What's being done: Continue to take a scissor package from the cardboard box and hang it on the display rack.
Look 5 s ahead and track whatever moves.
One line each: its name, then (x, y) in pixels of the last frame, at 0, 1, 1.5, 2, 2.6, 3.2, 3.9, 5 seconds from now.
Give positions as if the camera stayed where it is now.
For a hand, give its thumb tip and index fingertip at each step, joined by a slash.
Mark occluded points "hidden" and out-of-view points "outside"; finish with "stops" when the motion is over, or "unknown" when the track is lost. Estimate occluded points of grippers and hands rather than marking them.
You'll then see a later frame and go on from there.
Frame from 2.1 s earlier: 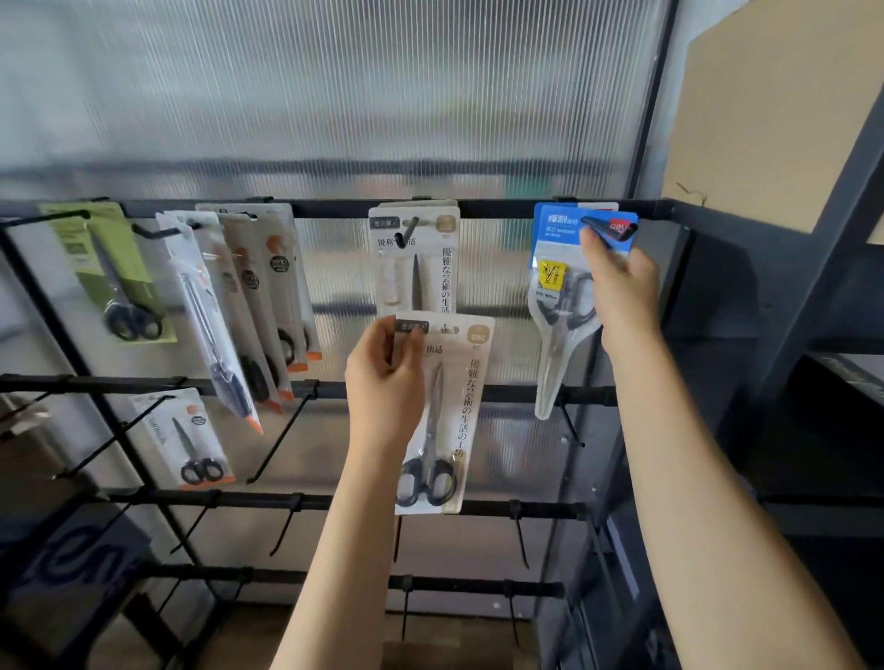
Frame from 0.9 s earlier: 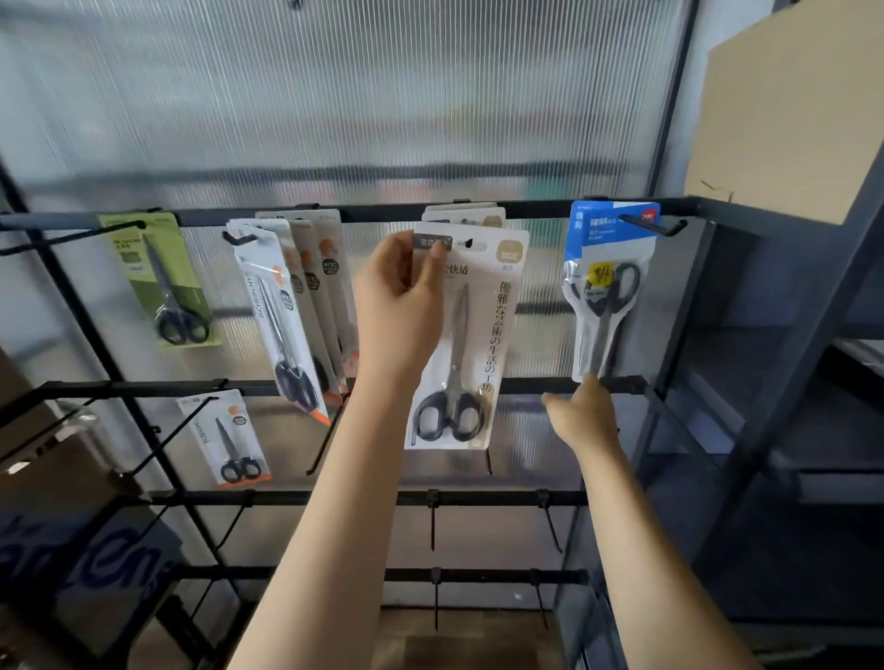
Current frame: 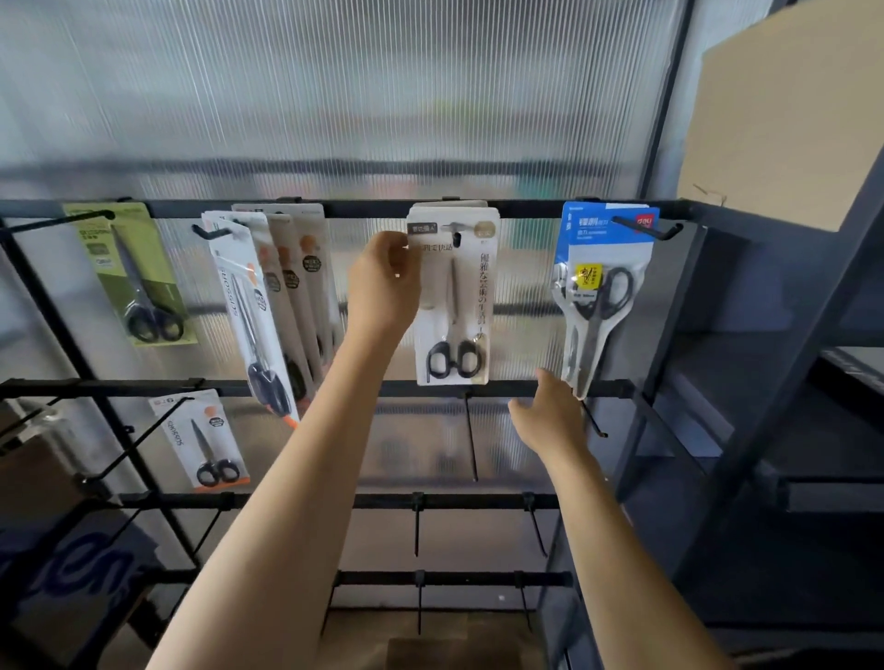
white Japanese-text scissors pack: (453, 294) (453, 212) stops
left hand: (411, 244)/(410, 242) outside outside outside outside outside outside outside
right hand: (520, 398)/(539, 367) outside/(388, 664) outside outside outside outside outside outside

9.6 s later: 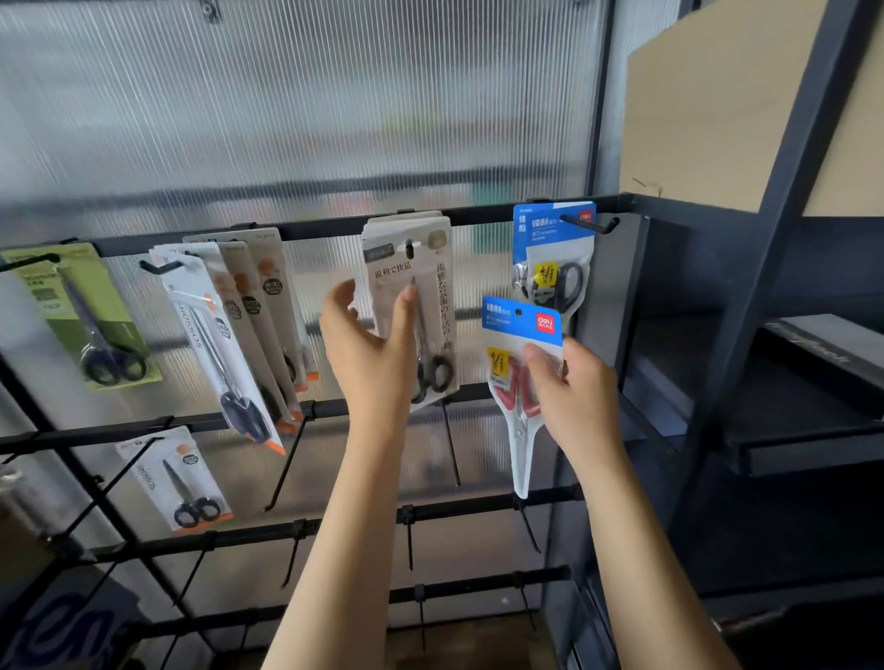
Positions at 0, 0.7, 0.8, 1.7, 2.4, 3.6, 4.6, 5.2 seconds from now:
blue-topped pack of red scissors: (519, 387) (591, 305) (592, 310) (586, 309) (565, 291) stops
left hand: (408, 290)/(357, 280) (418, 273)/(408, 242) (417, 274)/(406, 241) (439, 348)/(423, 317) (416, 438)/(410, 413) outside outside outside
right hand: (532, 346)/(529, 349) (628, 227)/(614, 237) (631, 229)/(621, 235) (611, 231)/(601, 240) (537, 370)/(595, 342) outside outside outside

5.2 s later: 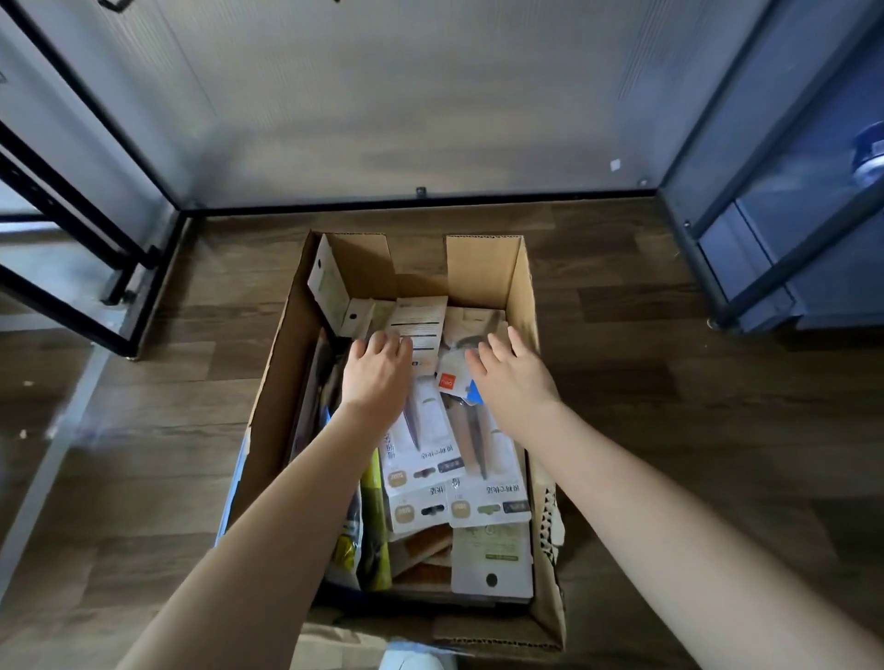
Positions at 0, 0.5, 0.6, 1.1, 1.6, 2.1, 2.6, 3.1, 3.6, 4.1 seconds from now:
small white-and-orange scissors pack: (417, 332) (389, 328) (392, 312) hidden hidden hidden hidden hidden hidden hidden
blue-and-white pack of grey scissors: (463, 366) (474, 346) (479, 336) hidden hidden hidden hidden hidden hidden hidden
left hand: (403, 367)/(404, 339) (345, 355)/(357, 342) (322, 302)/(341, 284) unknown
right hand: (489, 387)/(467, 335) (520, 341)/(502, 332) (534, 312)/(515, 310) unknown

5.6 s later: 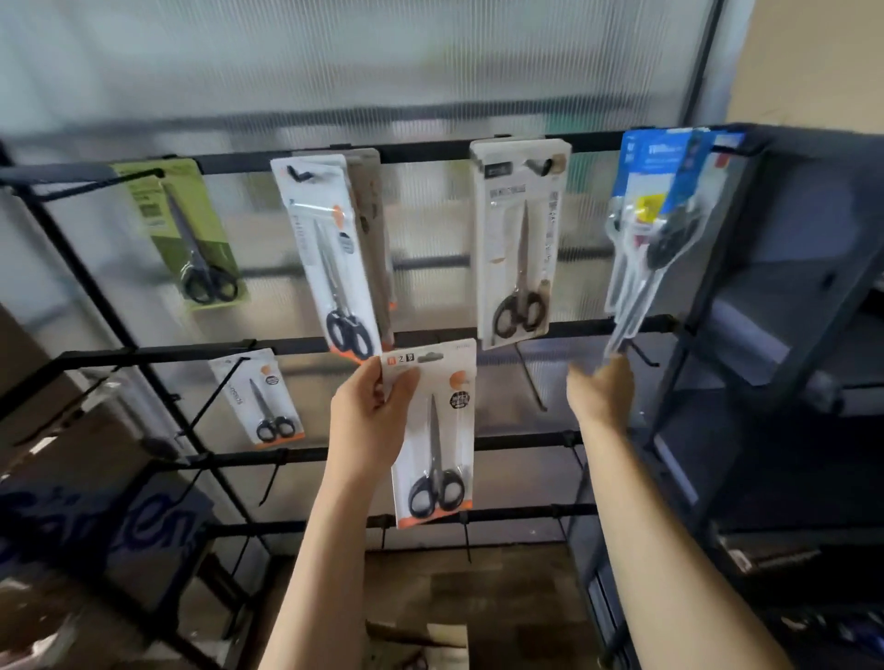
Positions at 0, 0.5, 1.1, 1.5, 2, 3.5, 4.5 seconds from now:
small white-and-orange scissors pack: (432, 432) (227, 490) (157, 509) (191, 482) (230, 431) (248, 419) (248, 419)
left hand: (410, 368)/(409, 380) (207, 421)/(203, 451) (148, 440)/(142, 462) (180, 420)/(180, 436) (208, 375)/(216, 390) outside outside
right hand: (578, 360)/(605, 359) (445, 458)/(474, 442) (381, 482)/(412, 463) (372, 500)/(404, 478) (355, 504)/(391, 476) outside outside

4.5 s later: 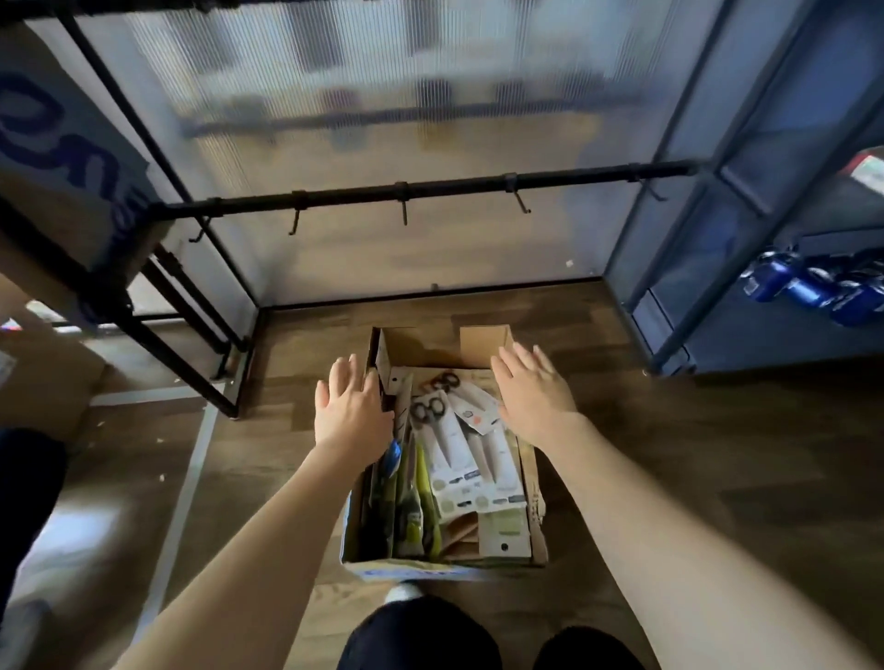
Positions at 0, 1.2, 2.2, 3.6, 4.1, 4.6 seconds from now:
white Japanese-text scissors pack: (442, 439) (442, 439) (432, 410) outside outside outside
small white-and-orange scissors pack: (467, 401) (467, 401) (470, 391) outside outside outside
left hand: (390, 403)/(371, 363) (468, 496)/(463, 446) (432, 463)/(438, 431) outside unknown
right hand: (497, 392)/(492, 344) (498, 428)/(491, 401) (492, 425)/(472, 408) outside outside unknown

